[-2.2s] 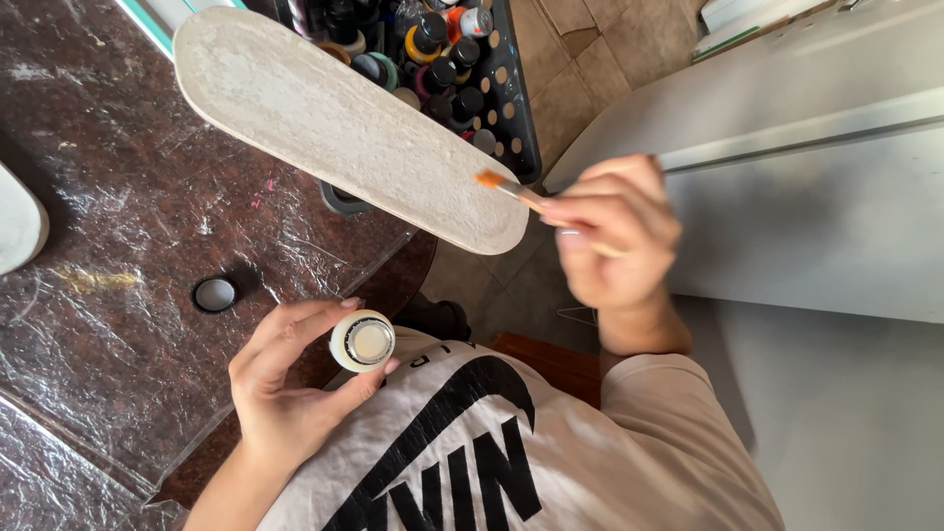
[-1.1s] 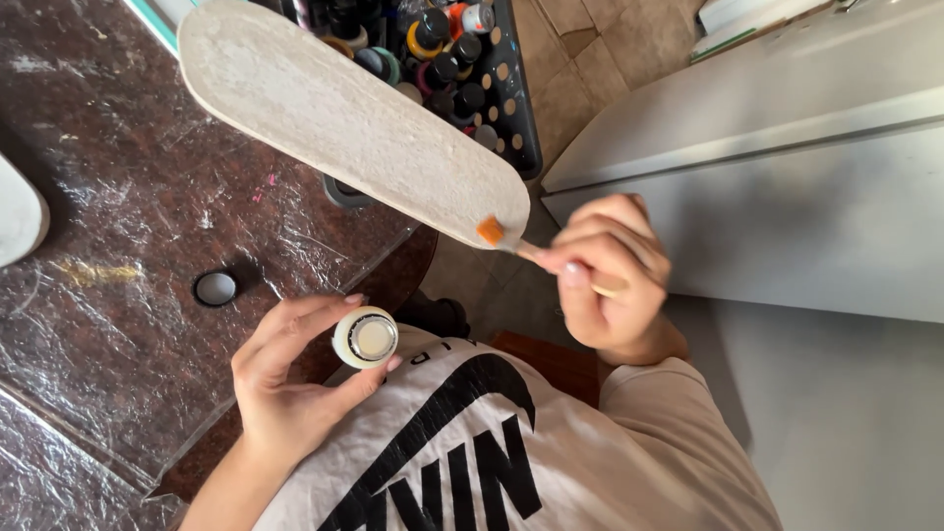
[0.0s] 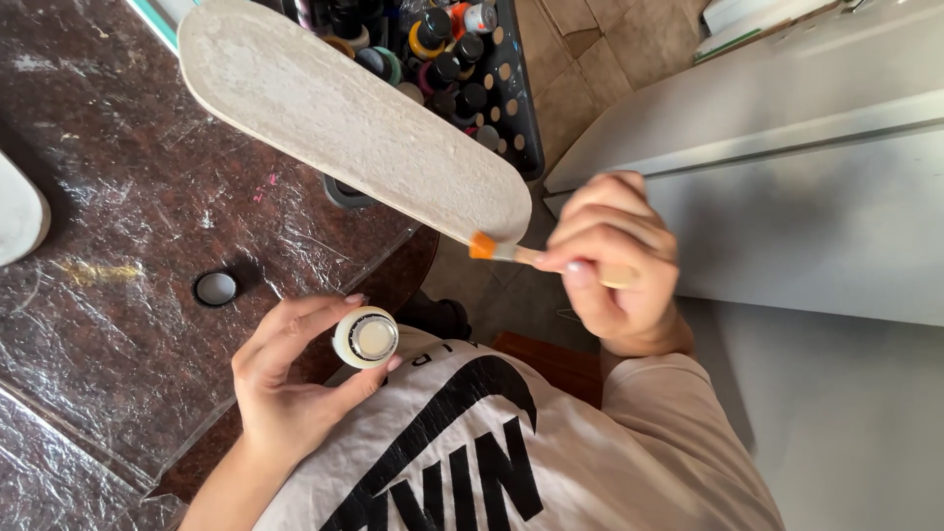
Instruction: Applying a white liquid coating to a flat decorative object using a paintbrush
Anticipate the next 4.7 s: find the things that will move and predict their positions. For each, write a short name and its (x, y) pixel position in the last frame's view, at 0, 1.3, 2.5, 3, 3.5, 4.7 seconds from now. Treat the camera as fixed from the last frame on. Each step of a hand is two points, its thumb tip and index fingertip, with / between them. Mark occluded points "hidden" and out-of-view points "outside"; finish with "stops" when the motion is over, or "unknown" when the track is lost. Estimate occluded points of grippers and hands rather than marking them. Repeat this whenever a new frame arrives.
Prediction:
wooden paintbrush with orange bristles: (546, 261) (571, 256) (549, 288) (587, 153) (356, 29) (337, 40)
right hand: (570, 260)/(549, 266) (622, 285)/(583, 272) (560, 306)/(557, 306) (630, 167)/(600, 148) (365, 26)/(345, 26) (334, 36)/(315, 40)

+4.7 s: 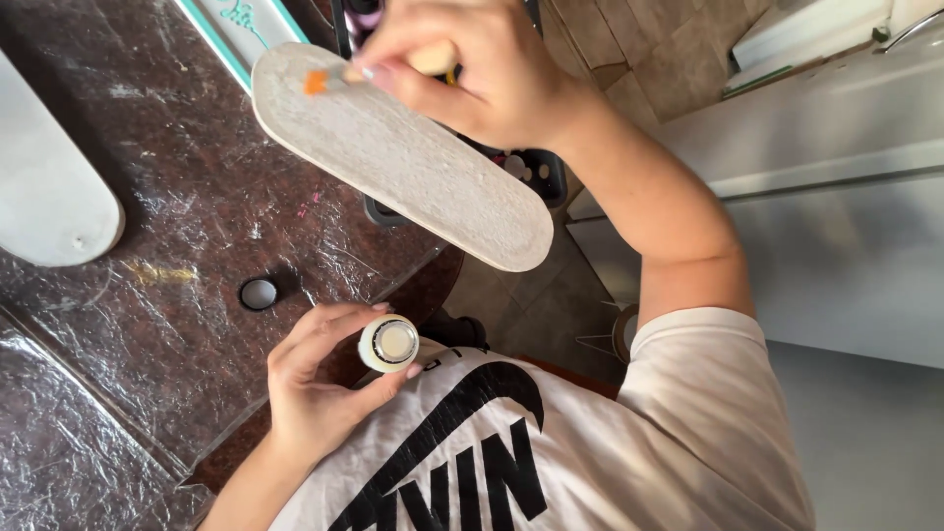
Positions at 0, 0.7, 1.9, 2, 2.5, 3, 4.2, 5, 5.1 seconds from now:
wooden paintbrush with orange bristles: (376, 71) (401, 69) (553, 188) (472, 145) (588, 202) (607, 252) (610, 272) (380, 24) (414, 43)
right hand: (373, 68)/(357, 70) (409, 51)/(388, 61) (544, 170)/(551, 191) (483, 156)/(459, 143) (601, 182)/(590, 198) (632, 257)/(611, 263) (627, 288)/(608, 284) (401, 0)/(379, 15) (425, 18)/(402, 32)

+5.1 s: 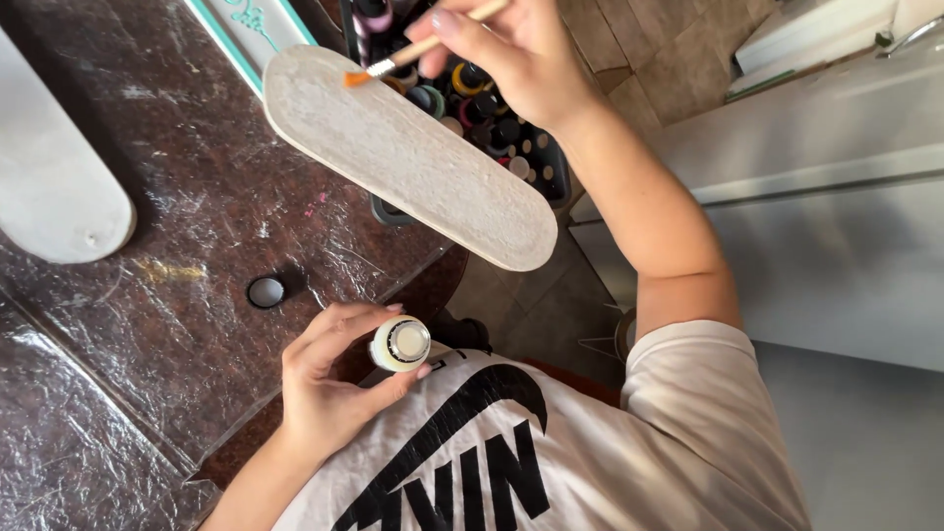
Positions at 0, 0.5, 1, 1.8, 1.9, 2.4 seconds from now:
wooden paintbrush with orange bristles: (425, 46) (535, 124) (533, 127) (592, 292) (584, 326) (418, 324)
small open bottle of white liquid: (401, 344) (400, 342) (403, 342) (403, 339) (403, 338) (270, 382)
left hand: (424, 370)/(398, 316) (425, 370)/(397, 318) (426, 367)/(400, 318) (427, 363)/(400, 312) (428, 363)/(399, 314) (316, 385)/(258, 359)
right hand: (436, 21)/(413, 35) (546, 102)/(523, 116) (552, 112)/(524, 119) (609, 301)/(591, 294) (607, 336)/(584, 326) (431, 342)/(418, 329)

